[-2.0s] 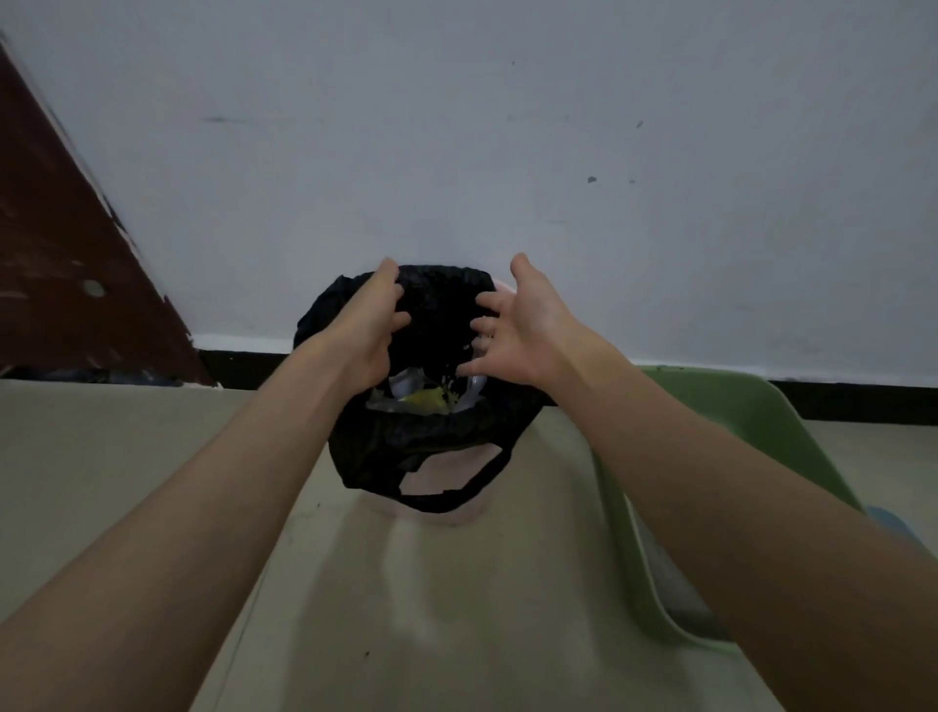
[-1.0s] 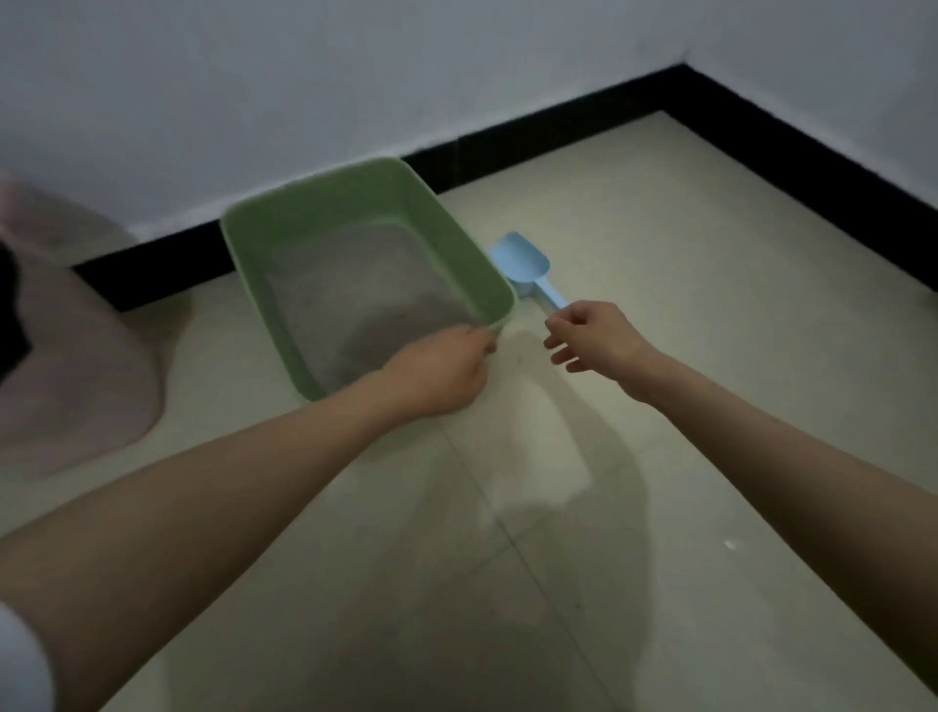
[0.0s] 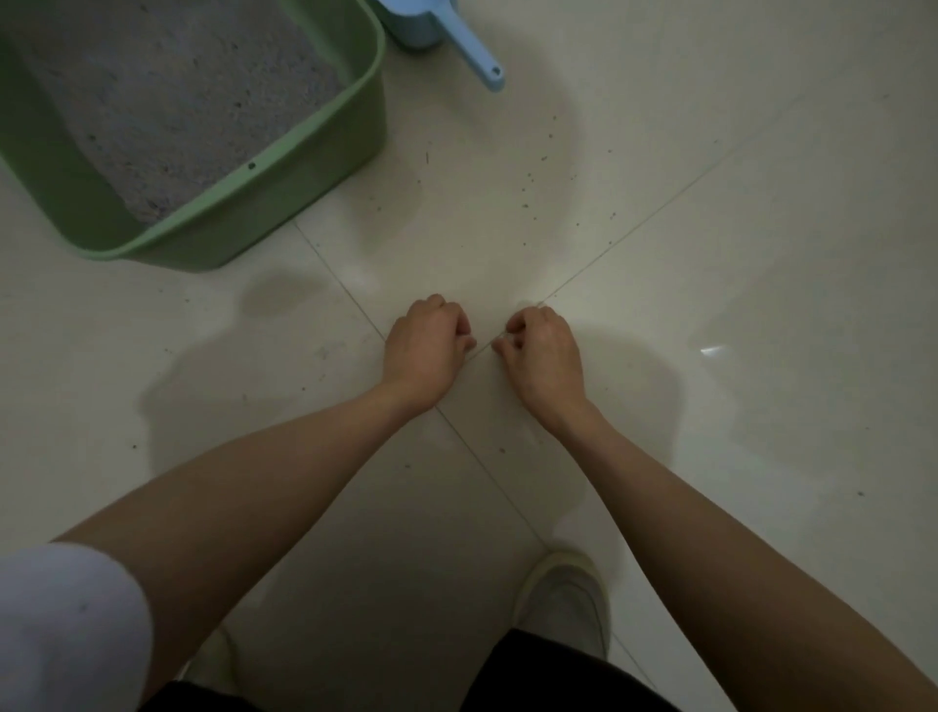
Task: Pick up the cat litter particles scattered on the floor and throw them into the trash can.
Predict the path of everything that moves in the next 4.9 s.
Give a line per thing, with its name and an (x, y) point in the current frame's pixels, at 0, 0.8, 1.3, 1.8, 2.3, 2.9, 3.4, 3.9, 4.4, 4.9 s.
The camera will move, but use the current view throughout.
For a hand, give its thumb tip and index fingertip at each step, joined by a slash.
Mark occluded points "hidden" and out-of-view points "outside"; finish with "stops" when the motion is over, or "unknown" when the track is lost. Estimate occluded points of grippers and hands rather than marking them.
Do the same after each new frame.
bunch of grey cat litter particles: hidden hidden (557, 383) (524, 340) (545, 385) (547, 402) (439, 433) (424, 443) (504, 377) (525, 359)
bunch of grey cat litter particles: hidden hidden hidden hidden (397, 378) (362, 399) (358, 395) (357, 391) (382, 385) (387, 382)
left hand: (470, 329)/(462, 324) (451, 332)/(465, 332) (508, 441)/(495, 414) (474, 454)/(473, 455) (407, 383)/(418, 389) (375, 406)/(358, 393) (369, 392)/(363, 400) (363, 388)/(372, 393) (399, 390)/(388, 390) (395, 387)/(396, 396)
right hand: (502, 336)/(511, 326) (521, 317)/(516, 333) (550, 362)/(542, 362) (510, 340)/(513, 336) (542, 374)/(532, 370) (524, 398)/(527, 401) (422, 440)/(428, 430) (406, 444)/(411, 446) (491, 357)/(489, 357) (510, 335)/(503, 342)

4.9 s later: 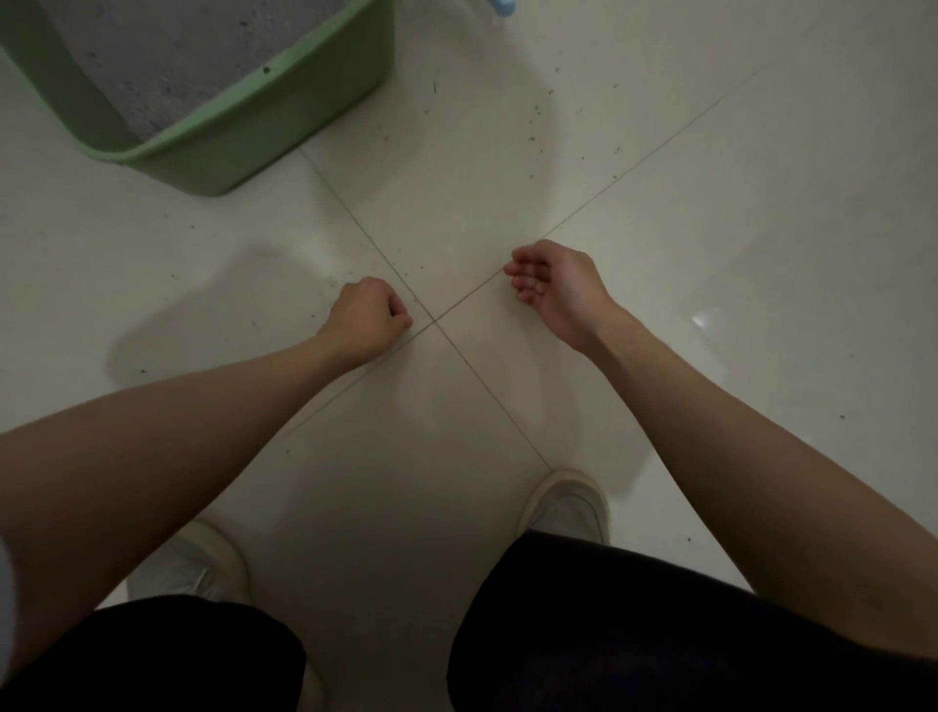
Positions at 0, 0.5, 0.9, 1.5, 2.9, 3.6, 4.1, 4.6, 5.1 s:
bunch of grey cat litter particles: (533, 280) (556, 175) (541, 172) (641, 165) (650, 90) (622, 84) (590, 66) (563, 89) (613, 61)
bunch of grey cat litter particles: (396, 308) (436, 210) (458, 166) (510, 136) (519, 97) (526, 105) (486, 102) (474, 95) (503, 115)
left hand: (404, 313)/(405, 323) (445, 196)/(454, 198) (470, 169)/(477, 169) (523, 136)/(511, 126) (532, 94)/(529, 100) (541, 101)/(532, 108) (497, 91)/(495, 83) (486, 95)/(477, 91) (502, 108)/(514, 103)
right hand: (519, 258)/(513, 262) (550, 178)/(549, 172) (533, 170)/(530, 174) (635, 154)/(634, 139) (642, 88)/(627, 91) (622, 81)/(610, 91) (568, 70)/(567, 74) (554, 84)/(550, 93) (602, 47)/(605, 37)

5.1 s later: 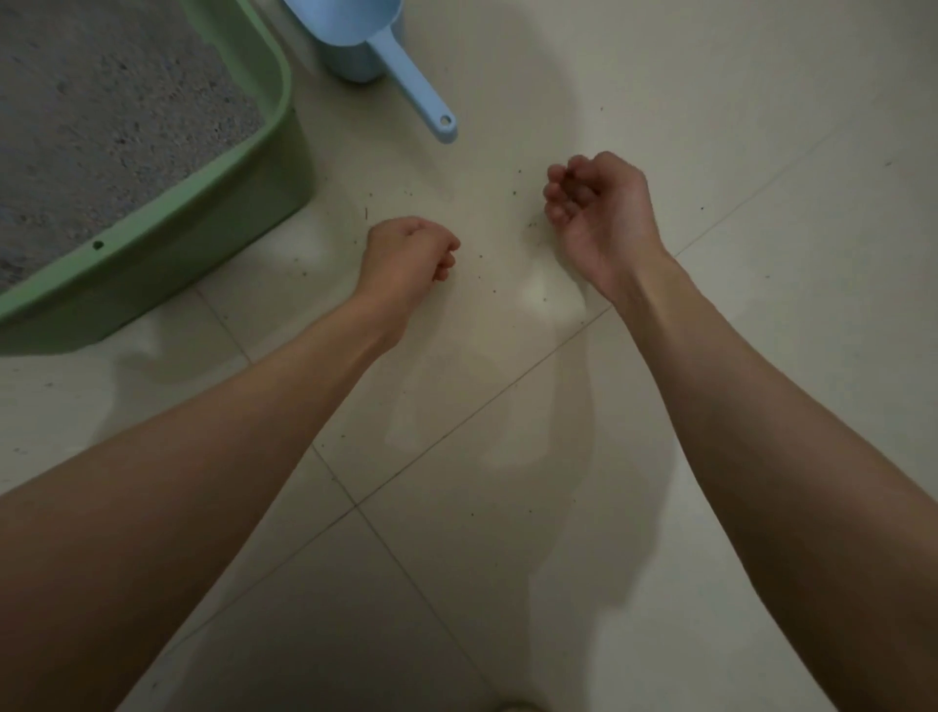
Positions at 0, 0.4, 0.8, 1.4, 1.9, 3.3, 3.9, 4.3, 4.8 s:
bunch of grey cat litter particles: (576, 200) (530, 187) (560, 183) (532, 166) (527, 166) (543, 216) (580, 235) (559, 237) (566, 226)
bunch of grey cat litter particles: (443, 255) (474, 255) (447, 235) (472, 267) (476, 269) (495, 288) (392, 277) (309, 268) (294, 272)
left hand: (443, 245)/(455, 246) (492, 252)/(477, 247) (469, 234)/(468, 240) (490, 262)/(479, 257) (489, 256)/(467, 264) (498, 281)/(493, 286) (401, 259)/(408, 262) (318, 267)/(328, 280) (325, 273)/(303, 265)
right hand: (564, 180)/(566, 175) (515, 187)/(517, 186) (549, 161)/(550, 157) (529, 166)/(525, 175) (515, 166)/(523, 161) (542, 214)/(539, 226) (565, 215)/(560, 217) (546, 236)/(549, 233) (550, 219)/(544, 246)

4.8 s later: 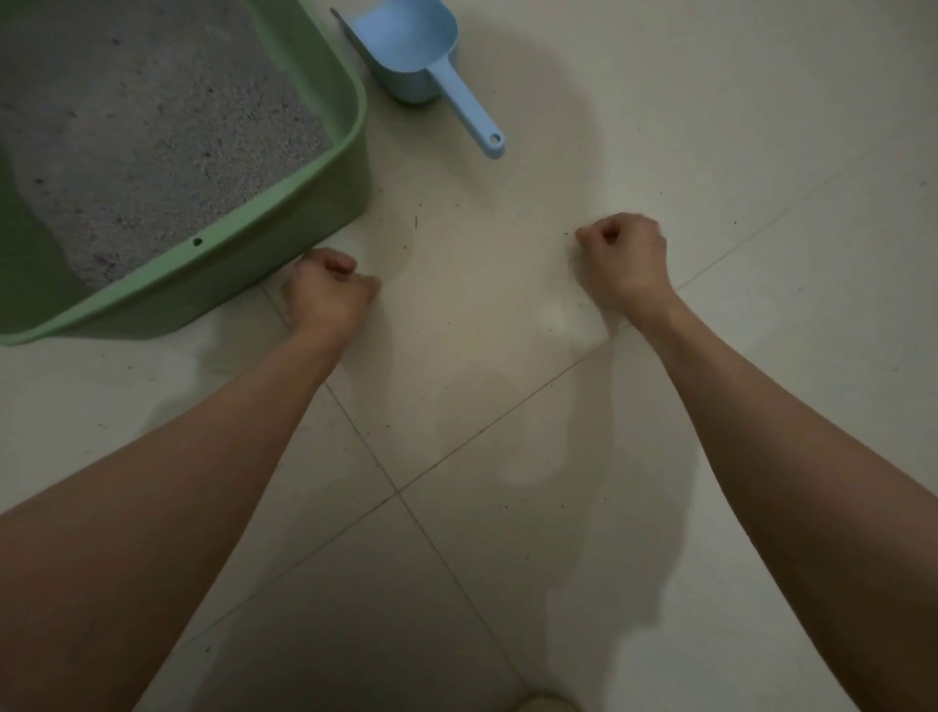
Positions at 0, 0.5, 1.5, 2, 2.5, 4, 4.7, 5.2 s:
bunch of grey cat litter particles: (602, 236) (586, 229) (571, 233) (397, 466) (384, 451) (650, 340) (627, 322) (594, 299)
bunch of grey cat litter particles: (349, 273) (382, 256) (316, 348) (174, 505) (184, 539) (404, 481) (374, 443) (361, 425)
left hand: (375, 276)/(359, 267) (396, 247)/(383, 244) (328, 332)/(313, 335) (174, 496)/(196, 487) (196, 530)/(219, 525) (427, 462)/(424, 466) (383, 415)/(408, 415) (375, 391)/(386, 399)
right hand: (587, 230)/(581, 255) (577, 220)/(567, 225) (566, 235)/(559, 263) (370, 430)/(359, 453) (364, 458)/(376, 451) (643, 344)/(636, 332) (614, 313)/(614, 307) (578, 297)/(582, 301)

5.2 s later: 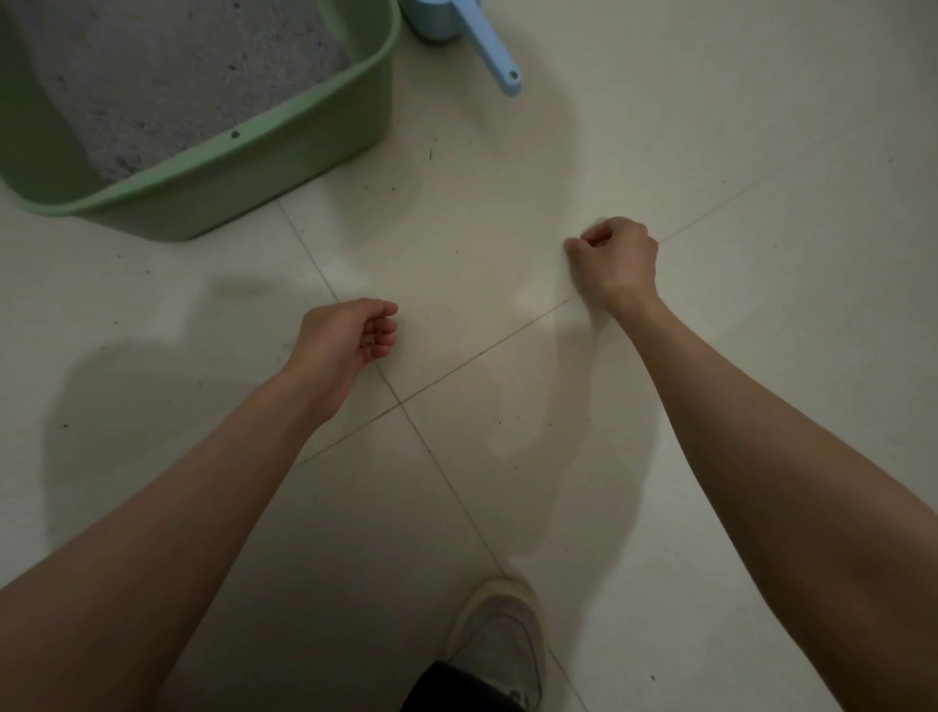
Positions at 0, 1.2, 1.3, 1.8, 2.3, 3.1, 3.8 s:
bunch of grey cat litter particles: (592, 241) (592, 238) (579, 226) (455, 126) (449, 138) outside hidden
bunch of grey cat litter particles: (372, 335) (385, 191) (384, 191) (366, 245) (349, 272) hidden hidden
left hand: (387, 306)/(397, 311) (389, 179)/(384, 187) (387, 178)/(386, 185) (371, 234)/(372, 222) (360, 250)/(374, 252) unknown
right hand: (577, 237)/(580, 244) (579, 230)/(572, 242) (564, 209)/(559, 217) (440, 123)/(440, 127) (440, 131)/(447, 149) outside unknown

